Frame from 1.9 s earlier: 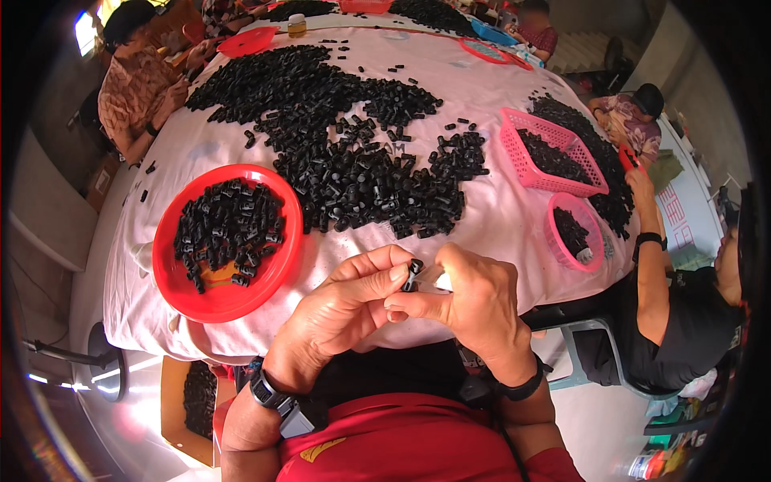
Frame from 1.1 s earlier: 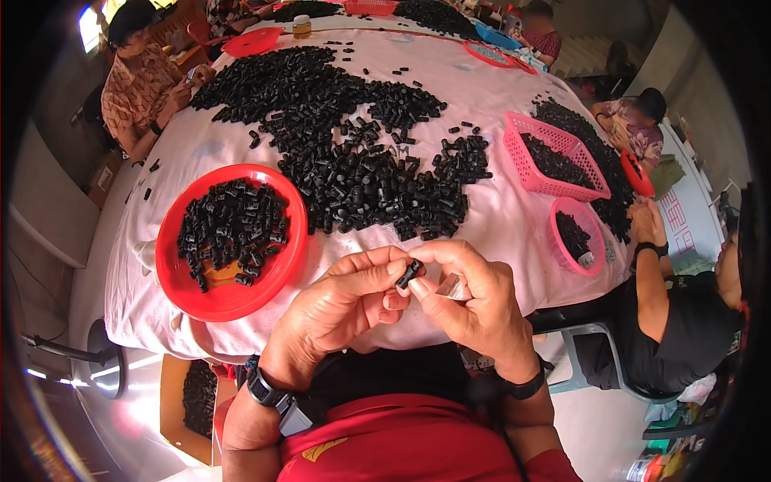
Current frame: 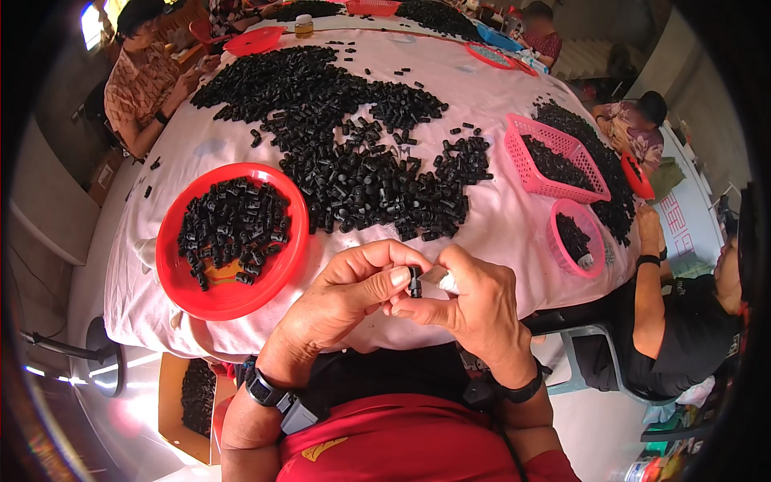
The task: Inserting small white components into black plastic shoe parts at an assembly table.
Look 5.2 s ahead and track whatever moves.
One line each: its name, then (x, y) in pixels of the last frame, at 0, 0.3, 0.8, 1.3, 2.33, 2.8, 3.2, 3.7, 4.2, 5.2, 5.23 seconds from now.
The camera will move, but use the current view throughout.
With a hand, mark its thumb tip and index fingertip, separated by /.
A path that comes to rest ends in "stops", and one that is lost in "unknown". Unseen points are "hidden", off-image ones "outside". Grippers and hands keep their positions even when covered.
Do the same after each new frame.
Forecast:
small white-handled blade: (442, 281) (441, 281) (440, 283) (440, 286) (442, 288) (439, 287) (438, 286) (438, 285) (456, 297) (449, 227) (451, 227)
left hand: (407, 269)/(427, 263) (406, 271)/(424, 268) (405, 273)/(426, 269) (405, 276)/(426, 273) (405, 278)/(426, 275) (407, 277)/(427, 273) (405, 275)/(426, 270) (405, 274)/(427, 268) (403, 271)/(422, 254) (268, 190)/(288, 182) (289, 190)/(312, 185)
right hand: (394, 309)/(440, 275) (393, 309)/(442, 280) (391, 311)/(442, 283) (390, 315)/(445, 285) (392, 321)/(444, 288) (390, 317)/(445, 286) (390, 312)/(442, 285) (390, 308)/(443, 285) (410, 295)/(420, 263) (440, 236)/(439, 234) (441, 235)/(441, 234)

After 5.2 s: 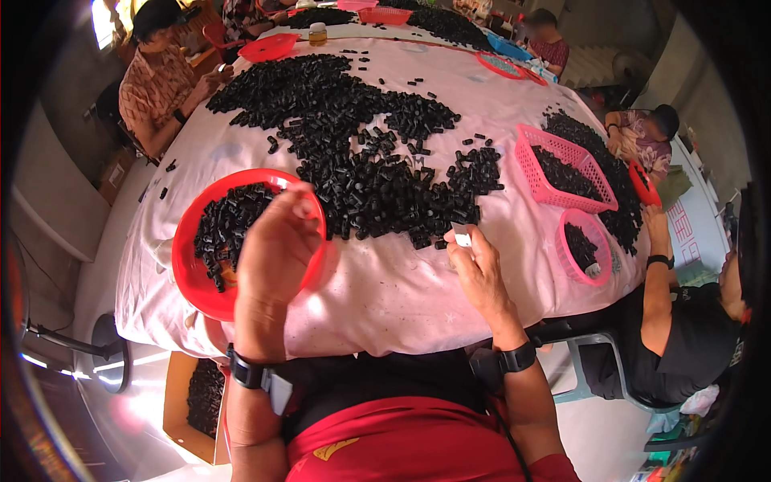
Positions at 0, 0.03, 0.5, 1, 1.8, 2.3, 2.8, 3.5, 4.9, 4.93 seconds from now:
small white-handled blade: (463, 236) (464, 236) (462, 240) (457, 261) (461, 287) (474, 280) (462, 284) (454, 281) (443, 285) (443, 285)
black plastic shoe part: hidden hidden hidden (399, 251) (423, 264) (428, 276) stops
left hand: (288, 196)/(308, 188) (309, 197)/(331, 192) (365, 242)/(368, 229) (389, 243)/(410, 235) (405, 256)/(421, 250) (411, 265)/(427, 263) (410, 267)/(431, 258) (416, 270)/(434, 261) stops
right hand: (453, 244)/(453, 242) (454, 244)/(454, 242) (454, 246)/(452, 246) (443, 263)/(445, 263) (431, 285)/(438, 260) (443, 280)/(439, 262) (418, 297)/(447, 280) (411, 294)/(447, 273) (407, 301)/(442, 278) (406, 303)/(442, 279)

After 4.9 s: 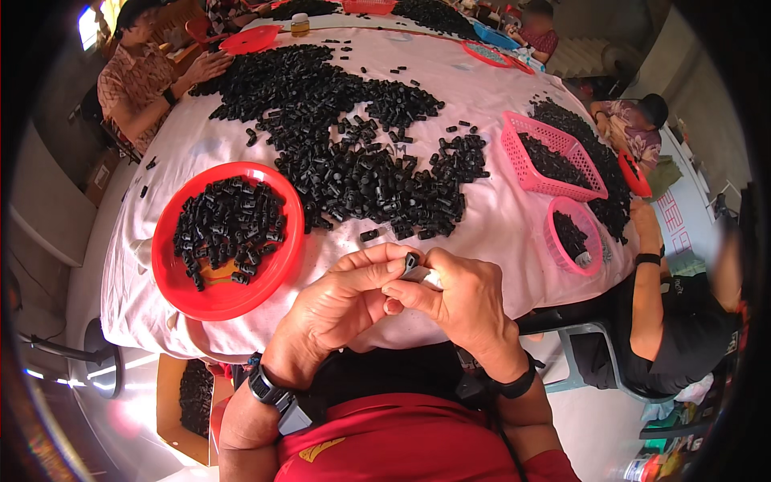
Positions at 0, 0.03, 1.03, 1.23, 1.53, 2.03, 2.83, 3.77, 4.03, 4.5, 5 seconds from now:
small white-handled blade: (425, 277) (425, 277) (443, 288) (450, 284) (443, 290) (440, 275) (437, 277) (436, 280) (436, 278) (447, 283) (467, 289)
black plastic shoe part: (410, 264) (409, 264) (405, 269) (403, 257) (404, 257) (407, 271) (408, 273) (409, 275) (410, 275) (409, 276) (408, 283)
left hand: (399, 260)/(415, 252) (399, 260)/(416, 252) (391, 256)/(412, 251) (377, 245)/(403, 240) (391, 251)/(410, 241) (399, 262)/(420, 258) (397, 264)/(420, 259) (403, 265)/(427, 260) (402, 269)/(424, 264) (401, 266)/(426, 258) (400, 270)/(416, 261)
right hand: (388, 294)/(425, 269) (387, 296)/(424, 270) (408, 286)/(414, 245) (418, 282)/(422, 247) (405, 287)/(421, 258) (392, 298)/(437, 273) (390, 297)/(437, 275) (388, 298)/(441, 279) (389, 299)/(442, 280) (398, 296)/(431, 274) (421, 283)/(421, 257)

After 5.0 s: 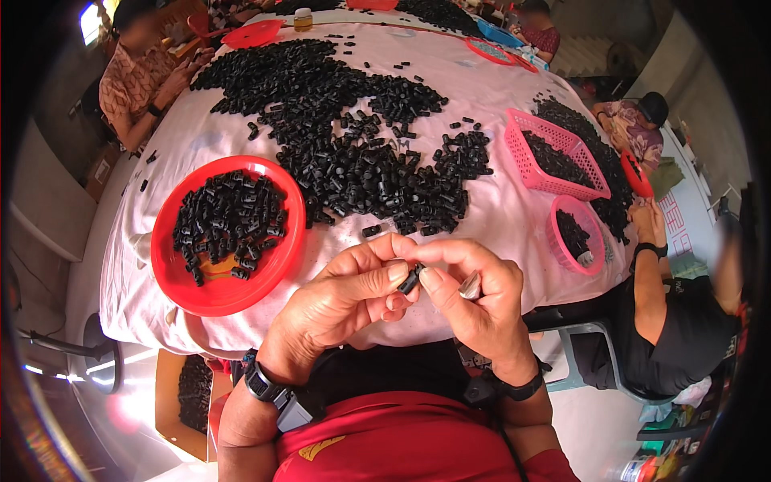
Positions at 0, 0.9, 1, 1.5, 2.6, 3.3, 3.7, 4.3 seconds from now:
small white-handled blade: (470, 287) (445, 274) (446, 274) (446, 275) (463, 288) (457, 289) (444, 272) (444, 272)
black plastic shoe part: (411, 280) (409, 270) (410, 270) (410, 269) (409, 272) (411, 258) (409, 267) (411, 267)
left hand: (402, 267)/(419, 257) (398, 257)/(423, 249) (399, 257)/(422, 249) (401, 257)/(422, 249) (398, 259)/(419, 250) (398, 252)/(421, 245) (402, 256)/(427, 248) (405, 256)/(429, 247)
right hand: (424, 280)/(424, 254) (393, 301)/(445, 268) (393, 301)/(444, 267) (392, 298)/(444, 267) (413, 286)/(432, 254) (408, 287)/(435, 271) (397, 293)/(439, 270) (394, 294)/(438, 267)

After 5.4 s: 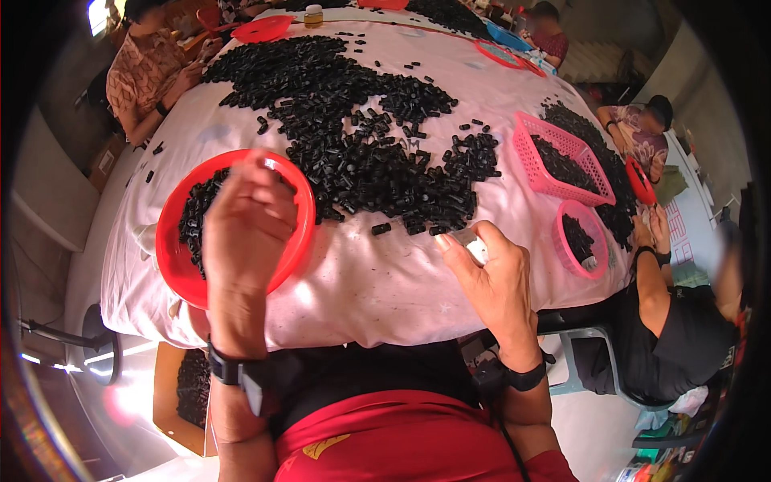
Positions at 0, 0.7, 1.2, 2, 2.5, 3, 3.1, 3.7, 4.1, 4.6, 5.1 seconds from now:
small white-handled blade: (473, 246) (464, 256) (466, 267) (464, 280) (474, 281) (476, 283) (470, 288) (473, 297) (463, 278) (457, 274) (456, 275)
black plastic shoe part: (381, 229) (411, 238) (428, 263) (427, 263) (430, 263) (430, 263) (429, 264) (427, 269) stops
left hand: (249, 168)/(273, 156) (399, 240)/(411, 237) (412, 256)/(429, 253) (407, 252)/(424, 249) (409, 251)/(424, 251) (415, 251)/(427, 261) (416, 254)/(427, 263) (415, 265)/(442, 264) (419, 258)/(442, 256) stops
right hand: (446, 241)/(472, 252) (429, 258)/(455, 254) (436, 264)/(433, 246) (424, 285)/(429, 240) (430, 286)/(428, 238) (431, 284)/(431, 237) (429, 285)/(431, 236) (425, 293)/(433, 243) (413, 297)/(455, 268) (408, 296)/(457, 272) (407, 294)/(458, 273)

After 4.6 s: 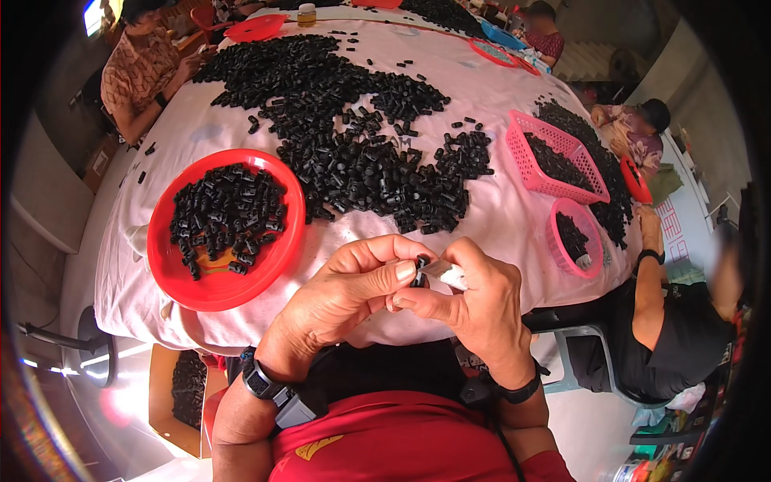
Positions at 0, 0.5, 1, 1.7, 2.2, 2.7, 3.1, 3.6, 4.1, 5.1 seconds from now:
small white-handled blade: (447, 274) (446, 275) (445, 274) (439, 283) (458, 287) (470, 286) (457, 280) (448, 273) stops
left hand: (408, 263)/(431, 254) (409, 260)/(431, 255) (408, 263)/(429, 255) (405, 260)/(430, 256) (393, 242)/(420, 239) (399, 258)/(422, 243) (401, 265)/(423, 243) (404, 266)/(425, 246) stops
right hand: (397, 297)/(447, 271) (396, 294)/(449, 273) (394, 294)/(447, 271) (394, 296)/(434, 277) (422, 278)/(432, 248) (426, 287)/(428, 238) (407, 289)/(440, 260) (398, 296)/(443, 271) stops

